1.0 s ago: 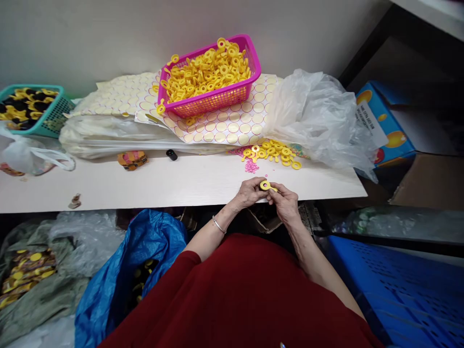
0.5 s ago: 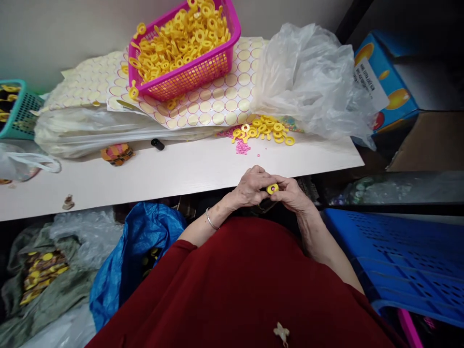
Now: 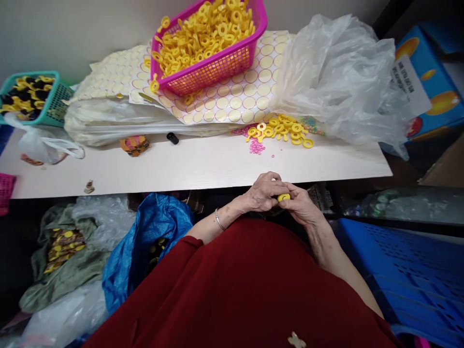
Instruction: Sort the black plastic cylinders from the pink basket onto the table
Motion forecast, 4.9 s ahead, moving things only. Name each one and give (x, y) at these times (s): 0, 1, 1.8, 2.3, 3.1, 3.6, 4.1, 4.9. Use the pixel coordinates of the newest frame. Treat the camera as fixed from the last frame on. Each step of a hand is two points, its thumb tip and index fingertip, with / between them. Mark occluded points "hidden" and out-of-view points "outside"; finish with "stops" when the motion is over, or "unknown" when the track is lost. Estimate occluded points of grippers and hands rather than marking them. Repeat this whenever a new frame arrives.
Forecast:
yellow plastic ring cap: (283, 197) (273, 203) (270, 205) (271, 201) (272, 202) (275, 209) (268, 202) (272, 200)
black plastic cylinder: (173, 138) (173, 138) (173, 138) (173, 138) (220, 153) stops
right hand: (277, 202)/(272, 186) (265, 208)/(262, 196) (265, 208)/(262, 198) (269, 203)/(263, 192) (268, 205)/(266, 190) (265, 216)/(265, 196) (261, 205)/(264, 192) (267, 204)/(266, 197)

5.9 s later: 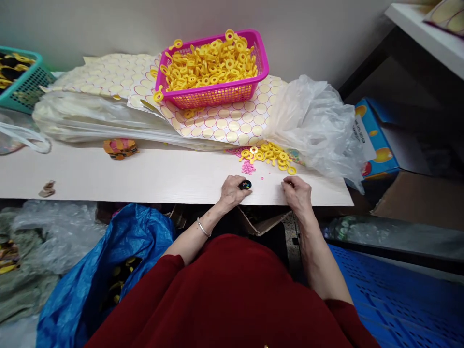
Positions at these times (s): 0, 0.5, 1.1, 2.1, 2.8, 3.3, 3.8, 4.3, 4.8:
black plastic cylinder: (245, 185) (253, 186) (253, 186) (255, 186) (250, 186) (255, 186) stops
yellow plastic ring cap: (291, 170) (291, 170) (291, 170) (291, 170) (291, 170) (295, 172) (294, 173) (286, 180) (274, 180)
left hand: (249, 191)/(248, 183) (258, 193)/(255, 183) (258, 192)/(255, 185) (259, 191)/(255, 187) (253, 189)/(255, 186) (258, 193)/(256, 185) stops
right hand: (283, 183)/(279, 183) (264, 177)/(262, 178) (266, 187)/(262, 190) (264, 184)/(261, 186) (255, 185)/(250, 188) (286, 170)/(287, 169) (291, 175)/(293, 174) (282, 192)/(276, 188) (269, 182)/(272, 179)

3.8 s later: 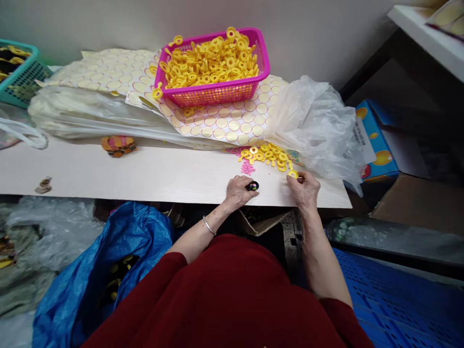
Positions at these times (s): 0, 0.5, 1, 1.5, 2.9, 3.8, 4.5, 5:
black plastic cylinder: (252, 186) (252, 186) (254, 187) (251, 188) (253, 187) hidden (241, 202) (237, 168)
yellow plastic ring cap: (293, 174) (284, 181) (273, 181) (254, 186) (256, 185) (262, 243) (245, 203) (243, 166)
left hand: (256, 192)/(254, 186) (256, 193)/(254, 185) (258, 194)/(254, 187) (250, 190)/(252, 190) (264, 190)/(255, 190) (264, 251)/(265, 240) (249, 209)/(245, 200) (244, 169)/(235, 166)
right hand: (290, 176)/(292, 175) (280, 192)/(274, 189) (267, 183)/(271, 180) (254, 189)/(253, 188) (259, 177)/(259, 186) (260, 246)/(260, 233) (252, 226)/(254, 220) (253, 236)/(254, 238)

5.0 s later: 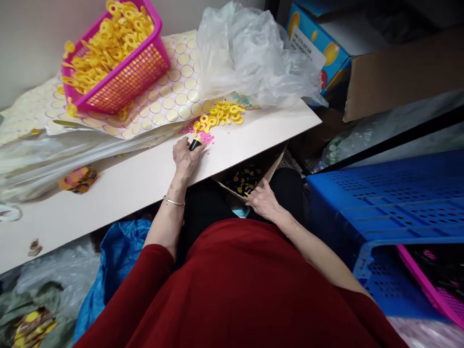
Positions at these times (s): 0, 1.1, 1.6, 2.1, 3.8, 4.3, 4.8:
pink basket of black cylinders: (436, 278) (436, 278) (436, 278) (436, 278) (436, 278) (436, 278) outside
blue plastic crate: (388, 217) outside (345, 201) (345, 201) (345, 201) (345, 201) outside
black plastic cylinder: (194, 145) (203, 144) (193, 145) (196, 156) hidden hidden hidden
yellow plastic ring cap: (199, 140) (208, 137) (194, 140) (205, 153) hidden hidden hidden
left hand: (204, 144)/(194, 145) (283, 203)/(278, 199) (211, 153)/(207, 147) (211, 161)/(207, 149) (222, 183)/(219, 180) (232, 171)/(228, 167) (383, 252)/(381, 219)
right hand: (247, 201)/(251, 203) (347, 248)/(353, 235) unknown

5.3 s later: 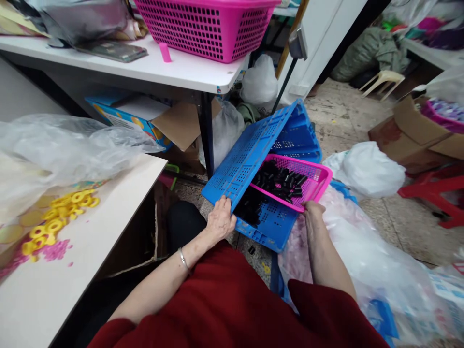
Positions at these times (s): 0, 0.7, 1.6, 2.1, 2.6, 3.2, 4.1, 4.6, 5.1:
pink basket of black cylinders: (289, 183) (320, 196) (189, 221) (184, 225) (152, 244) (166, 232) stops
blue plastic crate: (262, 172) (214, 205) stops
black plastic cylinder: hidden hidden hidden hidden hidden hidden (7, 322) (0, 321) (18, 320)
black plastic cylinder: hidden hidden hidden hidden hidden (157, 249) (145, 244) (174, 221) (173, 243)
left hand: (232, 213)/(230, 199) (199, 214)/(212, 192) (138, 275)/(136, 255) (124, 284)/(126, 265) (105, 310)/(110, 287) (126, 273)/(136, 260) (116, 269)/(127, 242) (99, 266)/(105, 252) (160, 261)/(167, 254)
right hand: (309, 192)/(311, 194) (372, 246)/(379, 229) (240, 214)/(255, 190) (201, 216)/(203, 218) (178, 229)/(179, 229) (157, 246)/(161, 243) (142, 253)/(146, 234) (169, 230)/(174, 216) (171, 249)/(168, 243)

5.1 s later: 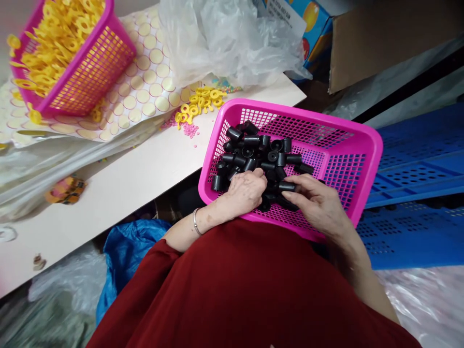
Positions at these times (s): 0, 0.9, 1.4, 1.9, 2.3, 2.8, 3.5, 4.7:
black plastic cylinder: (231, 168) (238, 182) (118, 162) (89, 160) stops
black plastic cylinder: (287, 187) (265, 183) hidden hidden hidden hidden hidden hidden
black plastic cylinder: hidden hidden hidden hidden (207, 149) (219, 155) (238, 164) (245, 157)
left hand: (256, 190)/(260, 187) (266, 192)/(268, 178) (163, 157)/(159, 154) (126, 144)/(119, 151) (208, 148)/(208, 140) (245, 167)/(242, 151) (236, 143)/(244, 159) (244, 148)/(243, 149)
right hand: (283, 190)/(281, 182) (263, 189)/(257, 175) unknown

